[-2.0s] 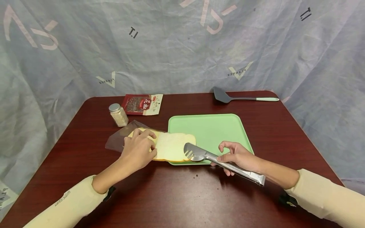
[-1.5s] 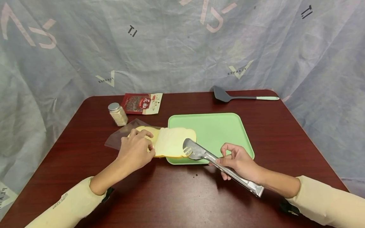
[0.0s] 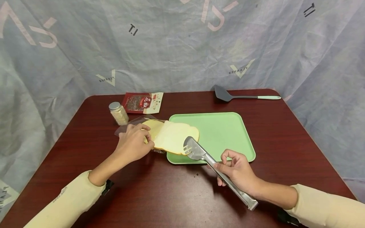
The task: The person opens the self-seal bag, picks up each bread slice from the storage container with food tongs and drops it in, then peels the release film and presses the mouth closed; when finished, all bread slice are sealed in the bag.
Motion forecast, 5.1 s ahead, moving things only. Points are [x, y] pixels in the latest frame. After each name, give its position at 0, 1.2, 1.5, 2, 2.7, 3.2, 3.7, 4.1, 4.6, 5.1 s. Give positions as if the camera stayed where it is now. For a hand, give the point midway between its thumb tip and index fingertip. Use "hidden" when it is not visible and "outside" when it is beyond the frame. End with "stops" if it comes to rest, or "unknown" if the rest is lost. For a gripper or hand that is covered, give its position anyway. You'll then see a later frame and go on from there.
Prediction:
metal food tongs: [217, 169] [215, 169] [215, 170] [217, 174] [211, 174] [209, 176] [212, 168] [214, 163] stops
clear self-seal bag: [143, 132] [143, 132] [143, 131] [145, 133] [143, 135] [141, 141] [141, 142] [143, 144] stops
white bread slice: [176, 137] [176, 137] [177, 139] [177, 142] [175, 141] [171, 144] stops
yellowish bread slice: [152, 131] [153, 130] [153, 129] [155, 131] [154, 131] [150, 136] [146, 142] [143, 147] [142, 150] [142, 150]
left hand: [151, 144] [154, 143] [160, 141] [155, 140] [155, 143] [160, 138] [162, 138] [162, 137] [166, 139] [167, 136]
right hand: [222, 167] [219, 166] [218, 167] [219, 169] [215, 170] [212, 170] [213, 163] [214, 158] [218, 158] [213, 157]

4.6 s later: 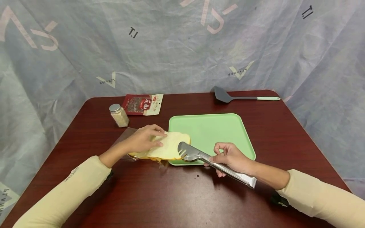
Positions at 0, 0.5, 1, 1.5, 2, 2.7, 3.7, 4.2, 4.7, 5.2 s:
metal food tongs: [215, 163] [215, 162] [216, 162] [215, 160] [211, 166] [208, 170] [202, 167] stops
yellowish bread slice: [142, 151] [142, 152] [142, 152] [143, 150] [145, 151] hidden hidden [151, 149] [152, 140] [153, 138]
left hand: [166, 141] [167, 138] [165, 135] [166, 131] [169, 132] [169, 132] [171, 134] [169, 134] [155, 152] [154, 153]
right hand: [218, 159] [214, 158] [212, 155] [213, 154] [211, 160] [208, 165] [203, 162] stops

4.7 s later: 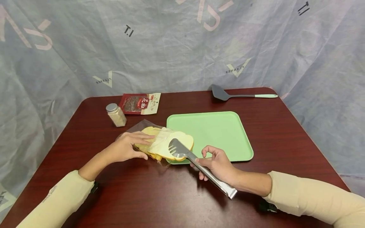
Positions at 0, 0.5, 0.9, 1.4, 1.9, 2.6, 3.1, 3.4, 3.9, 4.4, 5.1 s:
metal food tongs: [201, 166] [201, 166] [198, 165] [198, 165] [197, 166] [194, 162] [202, 160] [221, 157] [254, 147] [271, 127] [274, 127]
clear self-seal bag: [145, 141] [145, 140] [145, 142] [148, 145] [150, 146] [154, 146] [159, 148] [165, 151] [167, 152] stops
white bread slice: [172, 144] [172, 144] [171, 142] [169, 144] [167, 147] [163, 147] [166, 147] [174, 147] stops
yellowish bread slice: [149, 139] [150, 137] [150, 138] [146, 151] [142, 151] [145, 151] [147, 151] [155, 154] stops
left hand: [152, 151] [152, 152] [153, 155] [166, 134] [174, 133] [178, 135] [172, 128] stops
right hand: [202, 160] [202, 161] [200, 160] [199, 160] [199, 161] [196, 158] [200, 156] [216, 151] [250, 137] [269, 121] [272, 123]

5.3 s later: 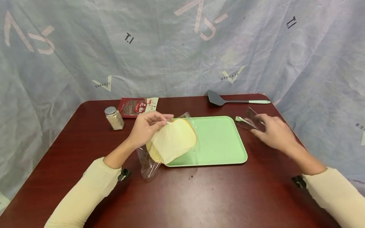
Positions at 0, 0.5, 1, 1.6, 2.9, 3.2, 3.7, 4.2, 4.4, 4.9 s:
clear self-seal bag: [169, 144] [181, 134] [193, 135] [216, 142] [209, 127] [207, 122] [204, 118] [202, 107] [199, 107] [206, 112]
white bread slice: [175, 140] [187, 129] [194, 128] [211, 136] [206, 124] [201, 118] [199, 114] [197, 105] [196, 104] [204, 112]
yellowish bread slice: [155, 151] [171, 146] [191, 153] [227, 151] [207, 146] [201, 139] [196, 139] [195, 131] [194, 131] [197, 135]
left hand: [169, 123] [180, 111] [181, 116] [197, 127] [186, 114] [181, 111] [176, 102] [170, 95] [169, 97] [177, 99]
right hand: [254, 126] [205, 137] [217, 129] [231, 127] [232, 109] [237, 102] [228, 114] [224, 147] [228, 144] [233, 95]

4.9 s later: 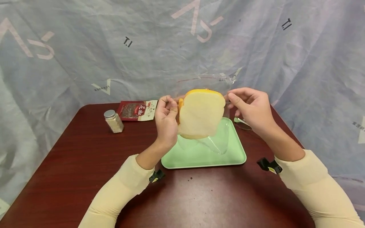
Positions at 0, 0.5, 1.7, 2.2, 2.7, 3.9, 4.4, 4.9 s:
clear self-seal bag: [203, 113] [200, 114] [201, 107] [203, 109] [204, 111] [201, 117] [202, 123] [199, 124]
white bread slice: [201, 113] [198, 114] [199, 110] [202, 113] [204, 116] [200, 124] [202, 130] [198, 130]
yellowish bread slice: [195, 136] [191, 136] hidden hidden hidden [198, 143] [200, 154] [198, 150]
left hand: [175, 101] [174, 103] [182, 97] unknown

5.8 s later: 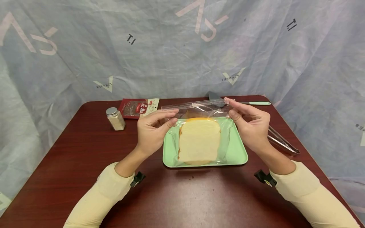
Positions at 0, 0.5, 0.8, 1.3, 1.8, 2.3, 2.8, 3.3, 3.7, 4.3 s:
left hand: [179, 118] [174, 114] [173, 111] [178, 116] [176, 112] [177, 112] [177, 113] [176, 116] [178, 117] [182, 120]
right hand: [232, 106] [229, 112] [229, 112] [229, 110] [229, 109] [209, 110] [178, 114] [176, 114] [179, 115] [182, 119]

